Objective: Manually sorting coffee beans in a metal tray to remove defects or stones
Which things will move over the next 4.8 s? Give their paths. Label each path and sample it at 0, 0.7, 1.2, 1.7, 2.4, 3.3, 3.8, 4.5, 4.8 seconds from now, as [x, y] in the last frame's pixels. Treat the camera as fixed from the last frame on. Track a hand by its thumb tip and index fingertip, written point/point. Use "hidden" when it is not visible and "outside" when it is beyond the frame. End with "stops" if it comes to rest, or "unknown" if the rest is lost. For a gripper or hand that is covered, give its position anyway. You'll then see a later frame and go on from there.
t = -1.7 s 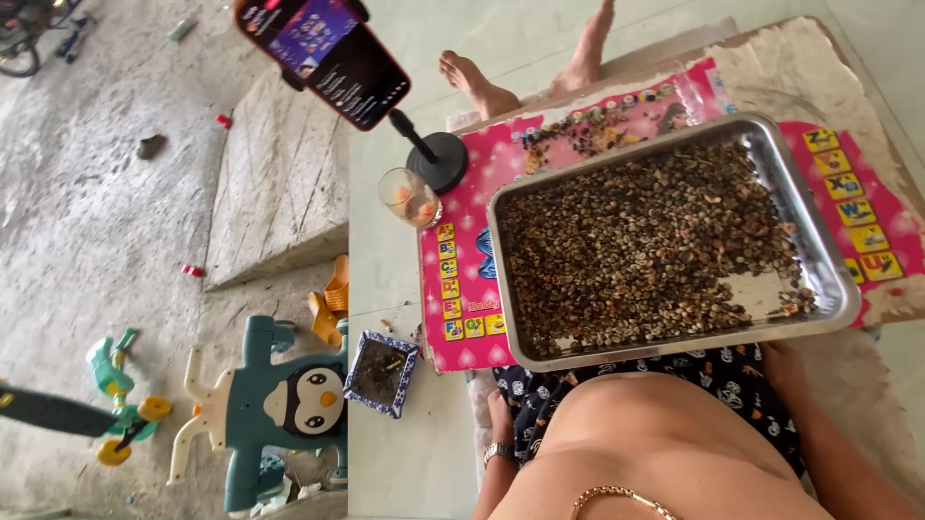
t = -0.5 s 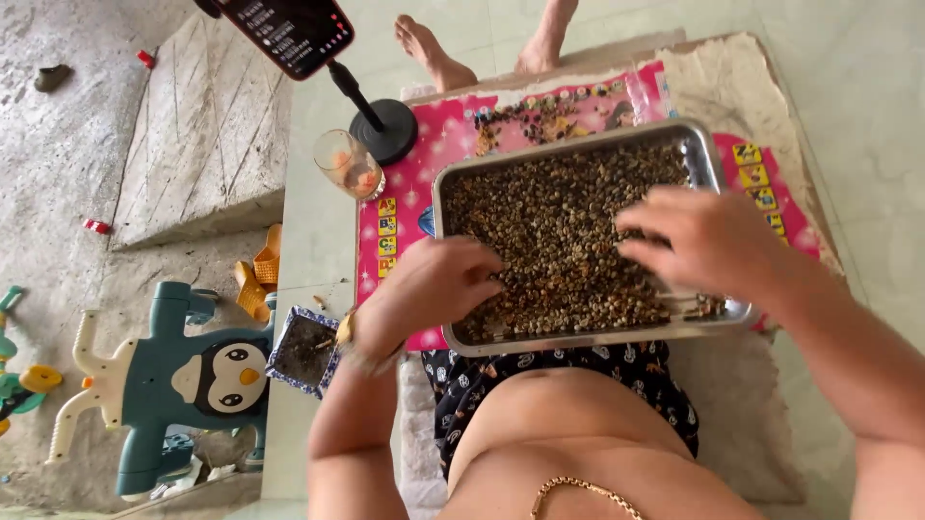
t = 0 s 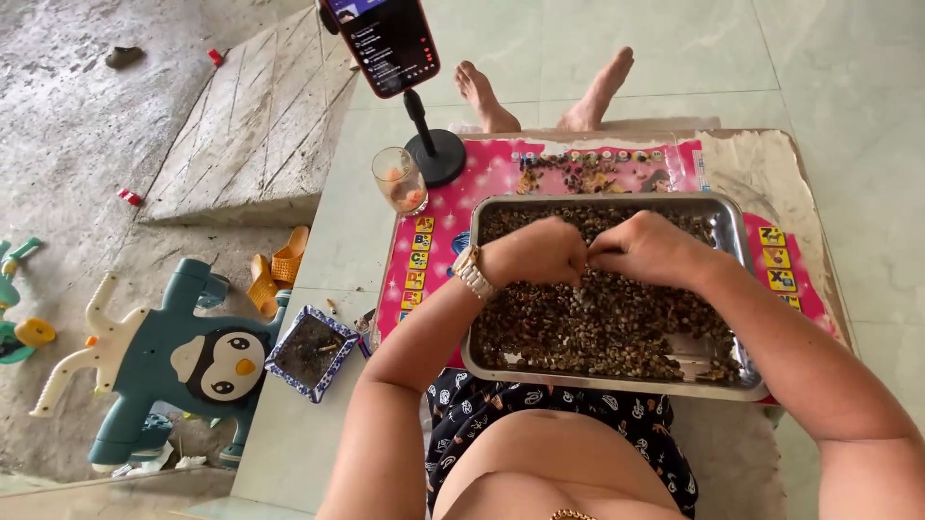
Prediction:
left hand: [577, 280]/[574, 278] [564, 243]/[567, 240] [562, 246]/[556, 246] [554, 246]/[543, 251] [557, 247]/[550, 254] [564, 257]/[544, 264] [577, 258]/[577, 253] [573, 250]/[576, 249] [567, 236]/[571, 246]
right hand: [594, 263]/[590, 262] [599, 233]/[594, 233] [595, 254]/[597, 250] [588, 267]/[591, 252] [594, 254]/[595, 244] [612, 244]/[606, 241] [621, 242]/[607, 242] [622, 245]/[604, 248] [603, 263]/[604, 257]

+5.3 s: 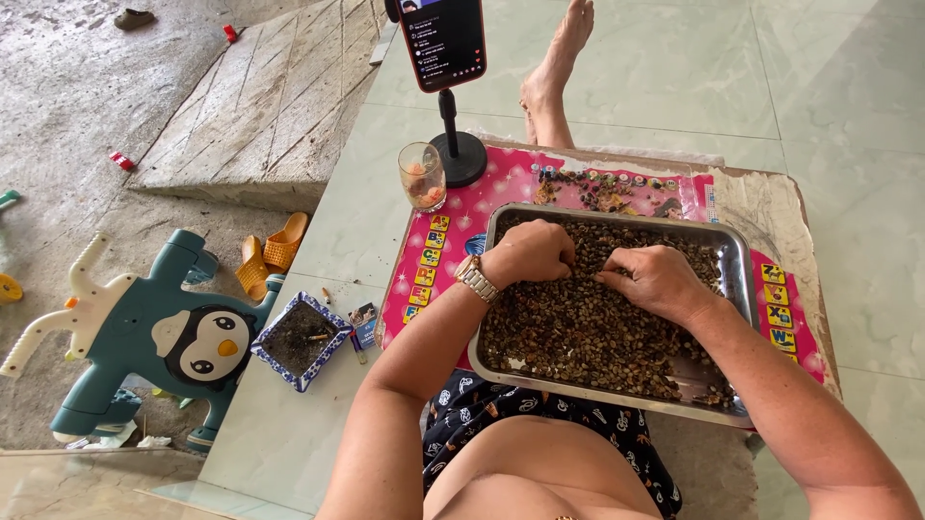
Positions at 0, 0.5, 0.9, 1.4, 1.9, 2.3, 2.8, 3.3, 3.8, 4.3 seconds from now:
left hand: [567, 269]/[569, 265] [580, 277]/[562, 273] [577, 282]/[565, 283] [582, 276]/[577, 278] [588, 248]/[577, 259] [585, 284]/[579, 275] [583, 279]/[570, 281] [579, 291]/[571, 288] [593, 260]/[582, 261] [576, 305]/[567, 296]
right hand: [601, 277]/[612, 275] [605, 285]/[609, 281] [594, 292]/[592, 276] [595, 285]/[595, 280] [596, 288]/[600, 285] [601, 287]/[600, 274] [596, 287]/[601, 284] [628, 259]/[625, 267] [602, 296]/[601, 283] [604, 287]/[608, 281]

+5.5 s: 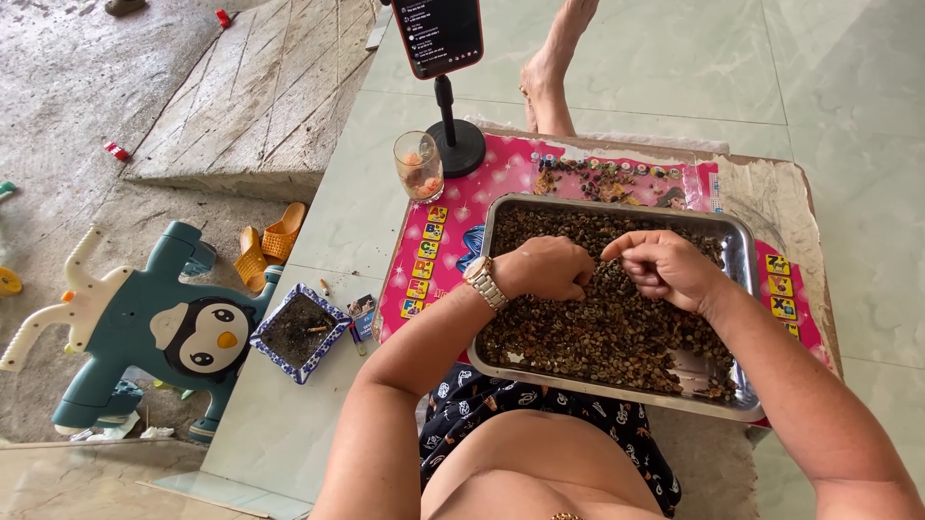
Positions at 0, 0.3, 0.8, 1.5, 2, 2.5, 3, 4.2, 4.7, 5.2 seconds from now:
left hand: [582, 296]/[573, 286] [598, 265]/[585, 269] [596, 241]/[582, 253] [588, 282]/[580, 276] [583, 286]/[575, 283] [596, 269]/[580, 273] [578, 289]/[567, 291] [585, 271]/[567, 275] [569, 281]/[557, 283] [586, 282]/[565, 283]
right hand: [623, 253]/[610, 257] [599, 287]/[600, 275] [625, 247]/[626, 264] [603, 288]/[604, 278] [614, 254]/[627, 278] [593, 291]/[601, 279] [597, 280]/[602, 279] [597, 285]/[601, 285] [609, 255]/[600, 266] [624, 242]/[604, 244]

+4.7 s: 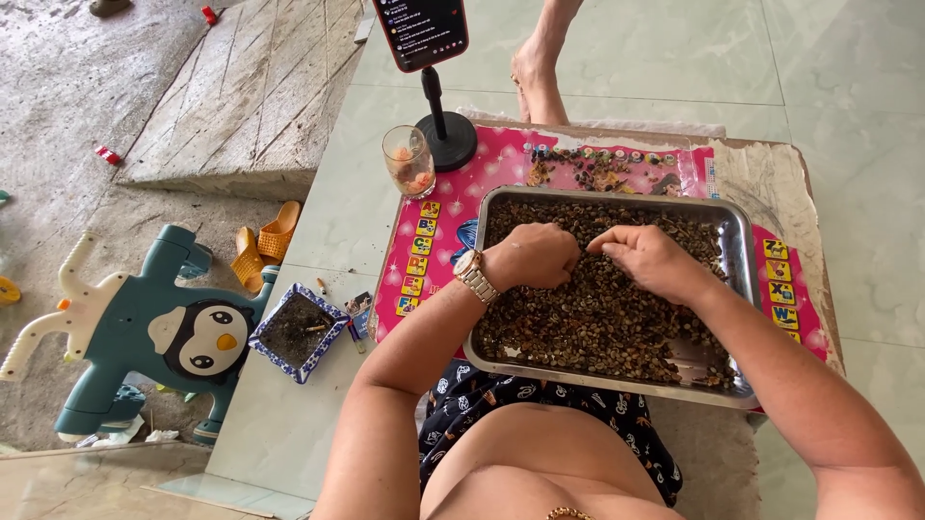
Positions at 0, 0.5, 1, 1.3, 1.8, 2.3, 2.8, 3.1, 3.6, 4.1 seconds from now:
left hand: [565, 273]/[553, 274] [581, 273]/[560, 276] [606, 143]/[601, 145] [520, 273]/[521, 260] [567, 269]/[589, 256] [542, 370]/[541, 374] [532, 237]/[537, 236] [533, 239]/[531, 234] [535, 235]/[539, 227] [536, 209]/[545, 206]
right hand: [605, 245]/[597, 256] [619, 231]/[600, 234] [611, 137]/[601, 140] [663, 289]/[663, 257] [609, 280]/[589, 248] [615, 366]/[605, 361] [618, 256]/[612, 251] [569, 226]/[566, 217] [588, 210]/[592, 215] [585, 218]/[578, 220]

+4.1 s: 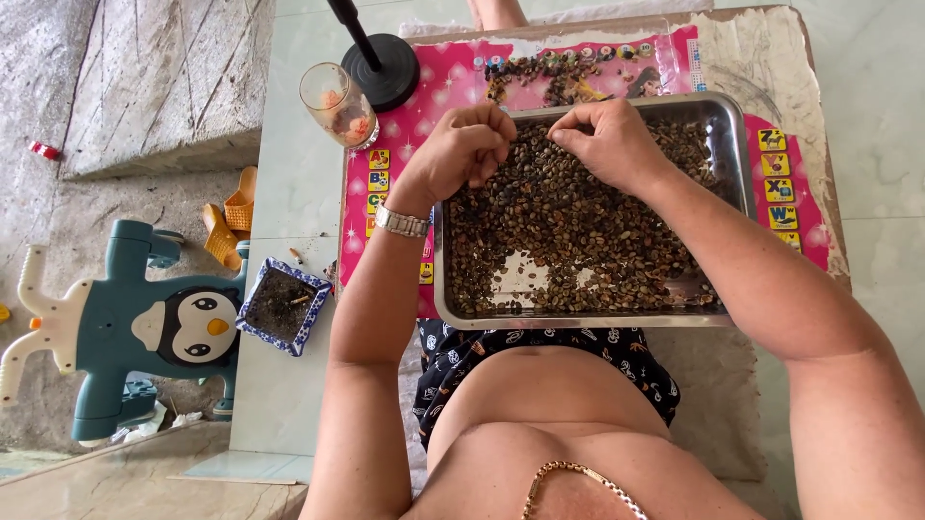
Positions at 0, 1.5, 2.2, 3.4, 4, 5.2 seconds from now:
left hand: [499, 138]/[510, 132] [533, 156]/[534, 150] [532, 141]/[523, 148] [528, 142]/[524, 150] [535, 50]/[546, 41] [535, 163]/[538, 152]
right hand: [557, 137]/[551, 140] [573, 130]/[567, 126] [557, 157]/[569, 167] [574, 125]/[574, 137] [576, 33]/[585, 24] [576, 170]/[576, 157]

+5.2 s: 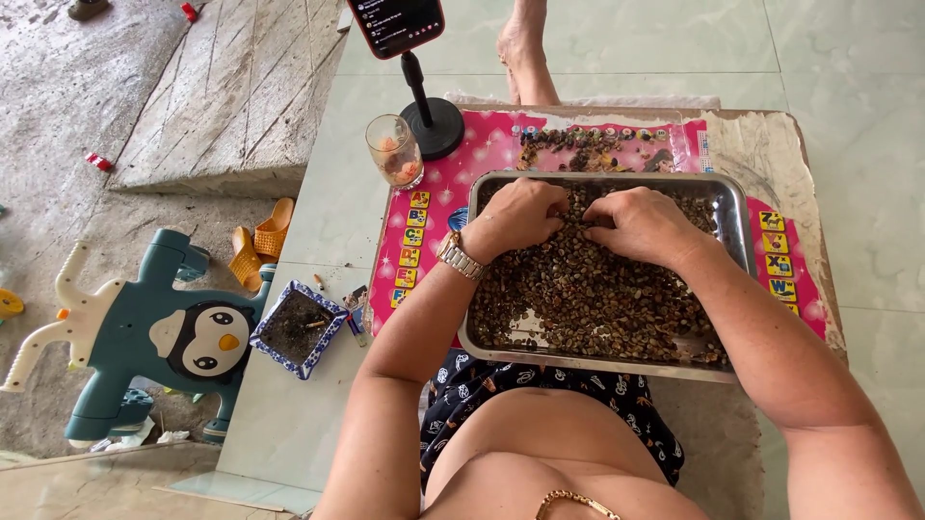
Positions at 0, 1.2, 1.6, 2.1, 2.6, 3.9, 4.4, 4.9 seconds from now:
left hand: [555, 225]/[559, 215] [568, 229]/[566, 220] [568, 229]/[568, 219] [572, 240]/[570, 226] [574, 214]/[575, 207] [558, 252]/[546, 250] [571, 219]/[572, 223] [568, 211]/[570, 208]
right hand: [590, 235]/[590, 224] [595, 231]/[593, 223] [595, 231]/[593, 222] [590, 237]/[591, 226] [595, 222]/[589, 216] [595, 226]/[591, 225] [618, 200]/[608, 204] [591, 238]/[595, 233]

